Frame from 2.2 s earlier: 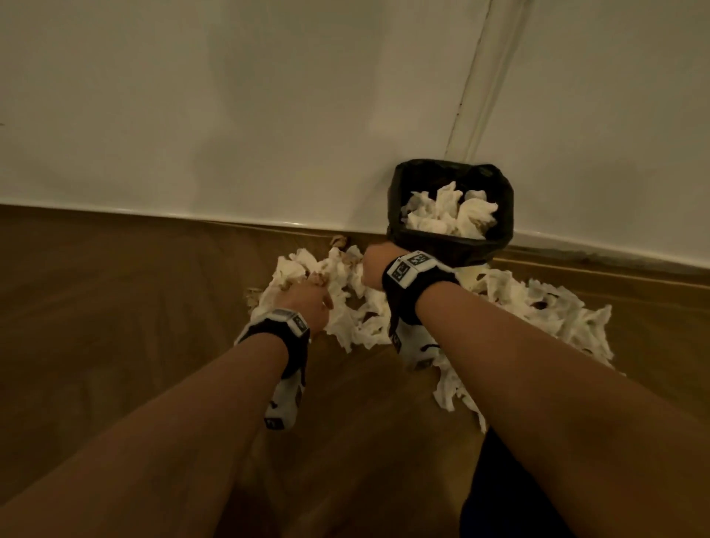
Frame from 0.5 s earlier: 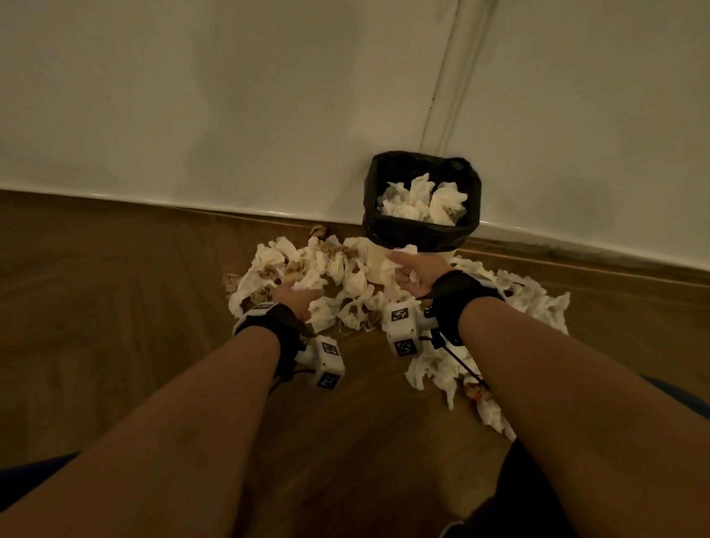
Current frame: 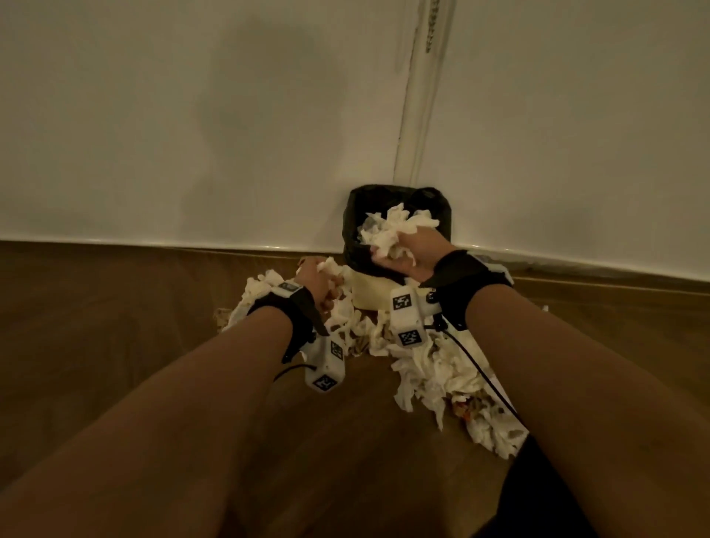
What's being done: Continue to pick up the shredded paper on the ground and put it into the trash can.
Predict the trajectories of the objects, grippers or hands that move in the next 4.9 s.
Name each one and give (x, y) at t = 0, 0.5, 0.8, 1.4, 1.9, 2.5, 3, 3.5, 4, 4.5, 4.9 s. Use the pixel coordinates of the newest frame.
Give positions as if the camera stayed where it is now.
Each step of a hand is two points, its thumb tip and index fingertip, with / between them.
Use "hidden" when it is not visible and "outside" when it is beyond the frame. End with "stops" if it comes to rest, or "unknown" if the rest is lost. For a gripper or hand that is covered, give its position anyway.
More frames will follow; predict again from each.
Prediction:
handful of white shredded paper: (388, 243) (422, 223) (417, 224) hidden hidden hidden hidden hidden hidden hidden hidden
small handful of white shredded paper: (332, 275) (388, 217) (387, 223) hidden hidden hidden hidden hidden hidden hidden hidden
bunch of twisted white paper strips: hidden hidden hidden hidden hidden (310, 321) (310, 321) (296, 339) (308, 316) (325, 286) (357, 221)
left hand: (326, 263)/(343, 269) (376, 208)/(379, 198) (379, 219)/(388, 218) (385, 243)/(381, 243) (343, 227)/(354, 227) (311, 316)/(315, 311) (307, 361)/(314, 339) (293, 374)/(297, 372) (281, 331)/(291, 321) (297, 295)/(296, 286) (315, 237)/(323, 222)
right hand: (392, 236)/(392, 232) (430, 203)/(430, 204) (424, 218)/(423, 214) (390, 237)/(397, 242) (396, 223)/(401, 220) (339, 288)/(345, 296) (333, 357)/(320, 336) (332, 364)/(327, 358) (349, 303)/(346, 296) (365, 269)/(358, 257) (409, 198)/(397, 183)

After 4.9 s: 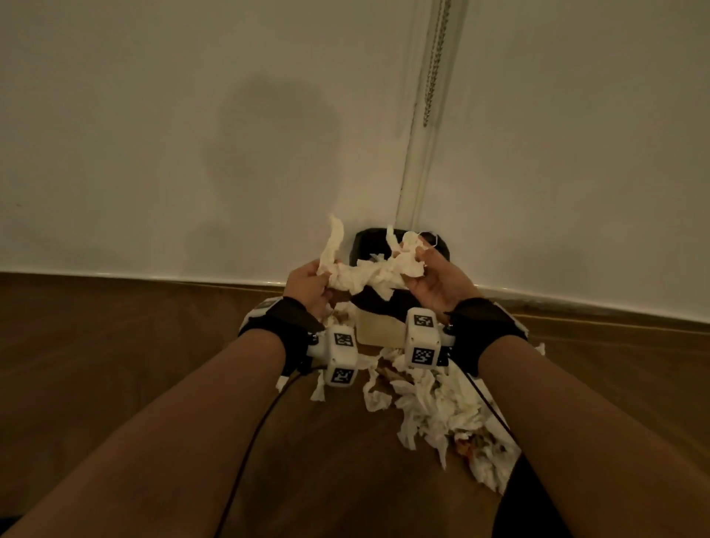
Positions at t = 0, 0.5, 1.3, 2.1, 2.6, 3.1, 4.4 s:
bunch of twisted white paper strips: (372, 270) (402, 239) (399, 269) stops
curled white paper strip: hidden (374, 388) (374, 388) (374, 388) (374, 388) (374, 388) (342, 370)
left hand: (331, 280)/(337, 267) (358, 234)/(357, 218) (374, 264)/(380, 262) unknown
right hand: (418, 248)/(407, 234) (451, 220)/(448, 208) (427, 267)/(419, 278) unknown

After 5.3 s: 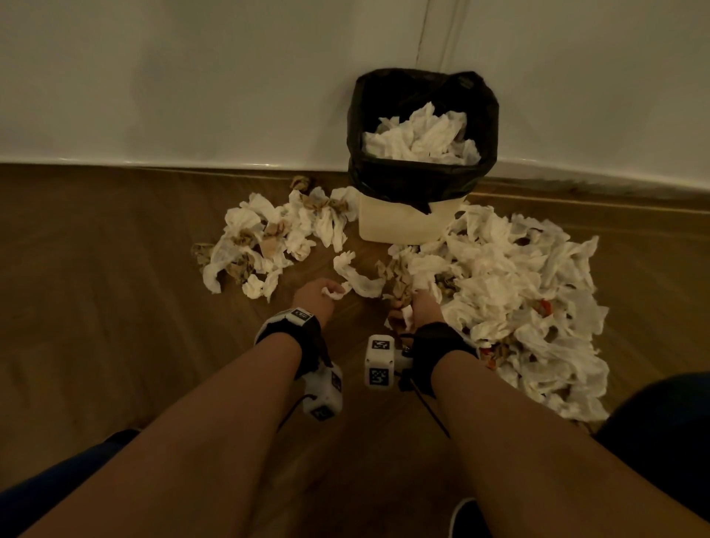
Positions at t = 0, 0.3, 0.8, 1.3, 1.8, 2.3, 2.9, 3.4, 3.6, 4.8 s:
curled white paper strip: (355, 278) (355, 284) (352, 284) (365, 300) (376, 322) stops
wad of brown and white paper: (397, 284) (396, 288) (398, 293) (480, 227) (521, 218) (511, 236) (516, 194) (500, 104) (485, 118) hidden
small white paper scrap: hidden hidden hidden hidden hidden (410, 227) (426, 204) (403, 54) (433, 33) hidden
left hand: (324, 297)/(342, 294) (326, 294)/(338, 297) (330, 290)/(338, 287) (348, 264)/(353, 275) (371, 244)/(382, 262) (427, 185)/(441, 205) (458, 207)/(441, 214) (393, 47)/(416, 46) (406, 9)/(413, 66) (418, 150)/(400, 156)
right hand: (413, 294)/(404, 297) (410, 290)/(398, 297) (386, 273)/(390, 258) (466, 210)/(452, 204) (504, 183)/(498, 197) (505, 204)/(499, 213) (519, 157)/(508, 159) (528, 25)/(506, 56) (527, 37)/(513, 63) (416, 179)/(418, 165)

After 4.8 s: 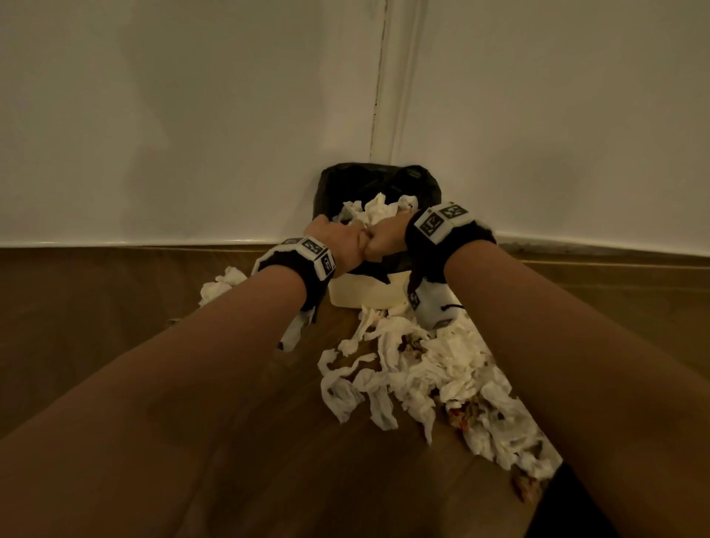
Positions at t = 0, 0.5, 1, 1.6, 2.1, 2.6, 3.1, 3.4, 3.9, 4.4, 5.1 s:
curled white paper strip: (339, 389) (339, 389) (339, 389) (339, 389) (318, 404) (303, 422) (302, 427) (308, 390) (334, 214) (413, 100) (409, 152)
crumpled white paper strip: (378, 400) (378, 400) (378, 400) (360, 385) (365, 382) (358, 379) (358, 412) (361, 382) (402, 252) (473, 158) (440, 197)
left hand: (369, 237)/(355, 241) (358, 235)/(359, 227) (327, 340)/(331, 309) (344, 417)/(345, 378) (324, 416)/(318, 395) (313, 421)/(311, 404) (306, 423)/(304, 410) (306, 382)/(312, 363) (322, 251)/(321, 219) (378, 160)/(376, 139) (389, 181)/(385, 178)
right hand: (370, 259)/(373, 245) (368, 250)/(371, 248) (404, 304)/(399, 274) (375, 386)/(367, 379) (368, 398)/(365, 389) (349, 429)/(334, 381) (355, 414)/(356, 410) (373, 368)/(362, 355) (420, 233)/(422, 222) (484, 189)/(474, 161) (442, 193)/(433, 192)

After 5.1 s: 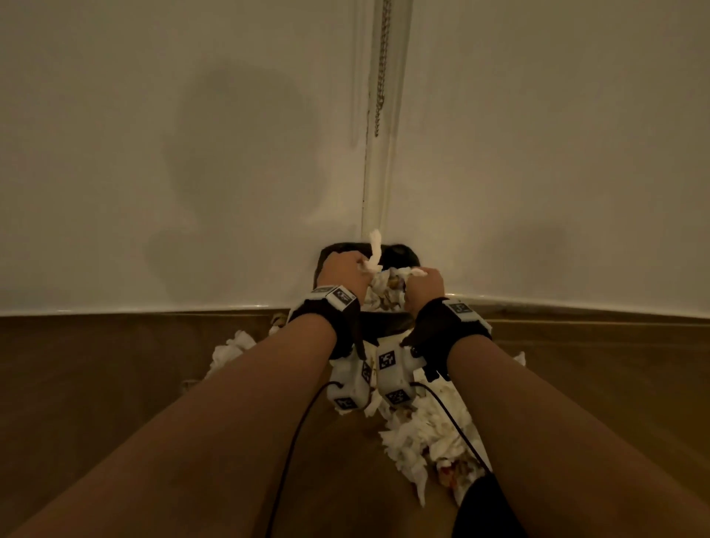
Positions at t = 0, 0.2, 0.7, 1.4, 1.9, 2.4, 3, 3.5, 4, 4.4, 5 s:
curled white paper strip: (373, 254) (371, 267) (356, 293) hidden hidden hidden hidden hidden hidden hidden hidden
crumpled white paper strip: (413, 273) (388, 276) (377, 281) hidden hidden hidden hidden hidden hidden hidden hidden
crumpled white tissue piece: (221, 419) (221, 419) (221, 419) (221, 419) (221, 419) (221, 419) (193, 422) (152, 464) (142, 469) (174, 449) (241, 345)
small clump of brown and white paper: hidden hidden hidden hidden hidden (177, 409) (177, 409) (176, 415) (200, 430) (252, 409) (323, 361)
left hand: (367, 265)/(365, 261) (357, 275)/(357, 277) (361, 319)/(359, 310) (256, 298)/(274, 291) (238, 417)/(246, 401) (242, 434)/(253, 408) (177, 434)/(180, 434) (159, 461)/(159, 441) (158, 446)/(173, 444) (176, 431)/(198, 437) (259, 354)/(254, 349)
right hand: (412, 272)/(406, 269) (404, 266)/(400, 264) (375, 293)/(379, 290) (332, 278)/(340, 269) (282, 360)/(285, 373) (288, 407)/(282, 415) (259, 401)/(252, 408) (205, 447)/(182, 424) (221, 444)/(212, 429) (268, 390)/(268, 387) (304, 324)/(305, 328)

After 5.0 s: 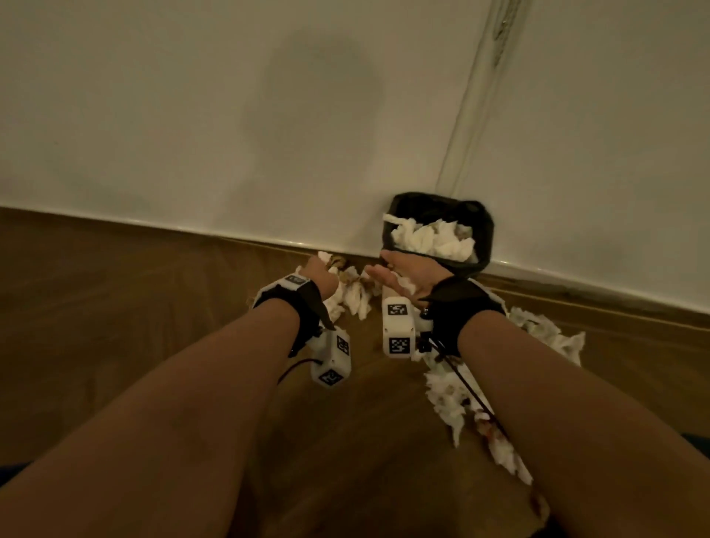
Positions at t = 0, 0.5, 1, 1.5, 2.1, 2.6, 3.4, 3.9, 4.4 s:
crumpled white tissue piece: (323, 264) (434, 191) (433, 186) (429, 212) (422, 217) (417, 221) stops
small clump of brown and white paper: (405, 284) (459, 234) (507, 190) (469, 218) (464, 221) stops
long white tissue with brown paper ball: (267, 310) (267, 310) (267, 310) (267, 310) (267, 310) (267, 310) (282, 310) (282, 328) (270, 322)
crumpled brown paper wad: (303, 320) (303, 320) (303, 320) (303, 320) (303, 320) (303, 320) (306, 329) (307, 342) (340, 320)
left hand: (336, 276)/(330, 273) (428, 203)/(422, 200) (426, 196)/(446, 196) (424, 204)/(427, 199) (340, 208)/(352, 213) (276, 309)/(276, 306) (269, 327)/(266, 319) (270, 320)/(275, 323) (270, 318)/(271, 314)
right hand: (386, 252)/(382, 259) (558, 190)/(535, 202) (496, 200)/(501, 181) (469, 218)/(470, 203) (432, 206)/(416, 207) (337, 318)/(344, 316) (313, 330)/(305, 316) (309, 341)/(308, 339) (340, 306)/(333, 298)

